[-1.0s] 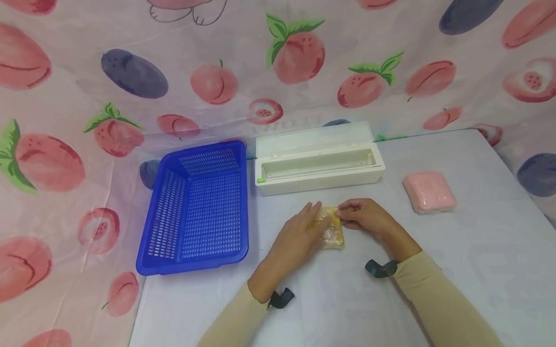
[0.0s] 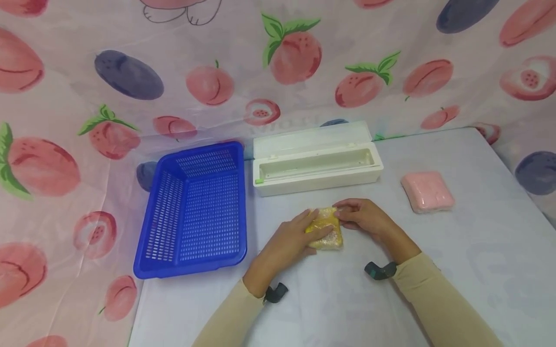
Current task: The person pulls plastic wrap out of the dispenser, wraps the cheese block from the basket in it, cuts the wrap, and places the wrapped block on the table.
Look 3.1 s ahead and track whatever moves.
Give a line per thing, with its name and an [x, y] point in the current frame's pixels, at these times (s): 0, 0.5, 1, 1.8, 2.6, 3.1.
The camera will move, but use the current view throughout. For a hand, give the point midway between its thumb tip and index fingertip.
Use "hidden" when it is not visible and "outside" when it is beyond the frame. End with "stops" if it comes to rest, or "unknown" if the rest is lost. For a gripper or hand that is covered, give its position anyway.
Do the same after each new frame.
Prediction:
yellow cheese block in plastic wrap: [324, 228] [326, 229] [328, 234] [339, 232] [377, 200] [387, 198]
left hand: [328, 241] [325, 226] [321, 226] [330, 222] [367, 200] [376, 200]
right hand: [335, 211] [327, 223] [330, 220] [343, 215] [394, 199] [403, 201]

